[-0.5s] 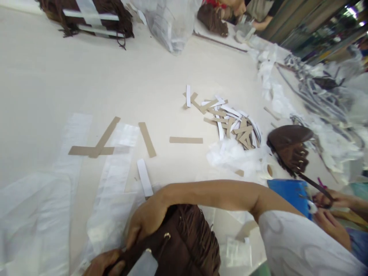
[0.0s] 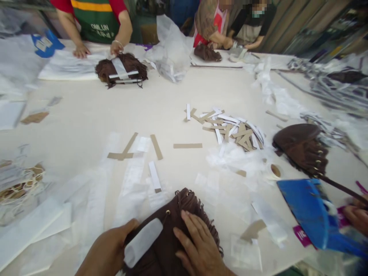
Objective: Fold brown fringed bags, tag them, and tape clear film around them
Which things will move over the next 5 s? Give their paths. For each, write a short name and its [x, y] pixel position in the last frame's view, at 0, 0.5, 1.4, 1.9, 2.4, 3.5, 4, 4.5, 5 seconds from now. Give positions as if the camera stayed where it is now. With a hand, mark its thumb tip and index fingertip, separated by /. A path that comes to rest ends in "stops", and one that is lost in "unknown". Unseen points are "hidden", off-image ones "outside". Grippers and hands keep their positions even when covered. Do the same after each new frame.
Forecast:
brown fringed bag: [170, 238] [169, 252] [155, 236] [162, 241] [163, 241] [191, 240] [194, 254] [185, 249] [178, 241]
coiled strap wrapped in plastic: hidden hidden hidden hidden hidden hidden [199, 226] [210, 193] [214, 178]
right hand: [182, 247]/[178, 226] [181, 251]/[177, 233] [180, 200]/[171, 204] [179, 211]/[177, 212] [175, 206]/[170, 207] [203, 229]/[198, 203] [211, 239]/[196, 221] [215, 195]/[209, 183] [196, 216]/[182, 204]

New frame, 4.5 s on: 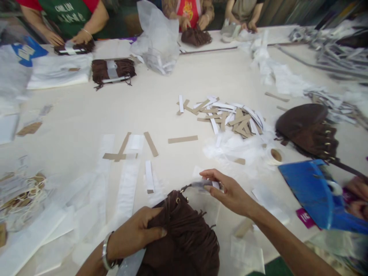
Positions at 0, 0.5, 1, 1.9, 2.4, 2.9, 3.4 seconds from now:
brown fringed bag: [178, 242] [173, 234] [173, 236] [173, 230] [176, 228] [164, 228] [158, 232]
coiled strap wrapped in plastic: [206, 185] [209, 170] [209, 170] [209, 170] [209, 170] [206, 167] [183, 164]
left hand: [171, 231]/[175, 232] [173, 210]/[178, 191] [173, 210]/[180, 192] [173, 204]/[176, 209] [173, 203]/[176, 205] [172, 223]/[177, 200] [173, 223]/[179, 221]
right hand: [209, 187]/[202, 175] [191, 209]/[176, 198] [198, 216]/[195, 217] [192, 194]/[184, 189] [210, 230]/[211, 233] [207, 168]/[218, 165] [188, 162]/[191, 151]

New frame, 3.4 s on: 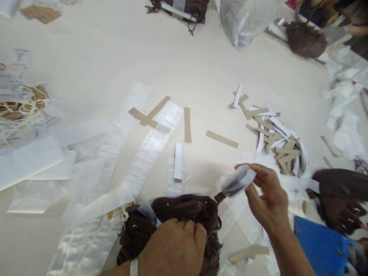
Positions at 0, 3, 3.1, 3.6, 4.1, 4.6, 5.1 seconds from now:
brown fringed bag: [173, 238] [176, 217] [176, 226] outside outside outside [175, 270]
left hand: [196, 240]/[199, 236] [161, 232]/[153, 227] [162, 226]/[153, 221] [159, 223]/[167, 201] [165, 255]/[164, 224] outside outside
right hand: [243, 180]/[248, 168] [193, 239]/[187, 223] [192, 233]/[189, 220] [189, 226]/[188, 202] [178, 242]/[180, 226] [191, 242]/[182, 236] [191, 235]/[183, 234]

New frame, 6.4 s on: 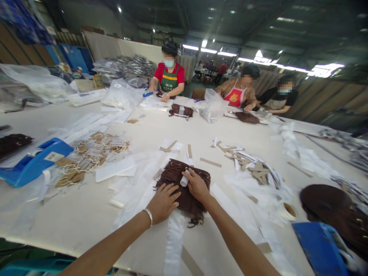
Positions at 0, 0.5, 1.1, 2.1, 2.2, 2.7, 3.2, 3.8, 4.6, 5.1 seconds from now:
brown fringed bag: [184, 190] [185, 191] [186, 190] [189, 183] [187, 185] [190, 188] [196, 180] [196, 177] [194, 174] [192, 171]
left hand: [178, 204]/[182, 195] [187, 185]/[189, 174] [187, 186]/[191, 173] [184, 186]/[193, 175] [188, 185]/[194, 173] [206, 171]/[205, 169] [208, 170]/[201, 170] stops
right hand: [190, 181]/[183, 173] [190, 184]/[187, 174] [207, 176]/[203, 174] [214, 179]/[211, 180] [214, 179]/[213, 176] [217, 182]/[214, 181] [216, 181]/[213, 178] [210, 179]/[207, 175] [208, 176]/[205, 177] unknown

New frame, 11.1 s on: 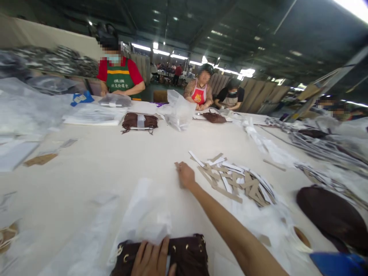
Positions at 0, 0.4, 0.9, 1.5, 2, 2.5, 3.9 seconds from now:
brown fringed bag: [163, 259] outside outside outside outside outside outside
clear film strip: [161, 226] [161, 226] [161, 226] hidden outside hidden hidden
left hand: [171, 258]/[171, 238] [176, 263]/[173, 237] [177, 268]/[172, 246] [177, 271]/[171, 243] [178, 270]/[170, 242] [177, 275]/[170, 249] outside
right hand: [180, 168]/[180, 166] [209, 180]/[209, 176] [184, 241]/[183, 230] [173, 221]/[170, 218] [167, 223]/[166, 221] [169, 244]/[169, 225] outside

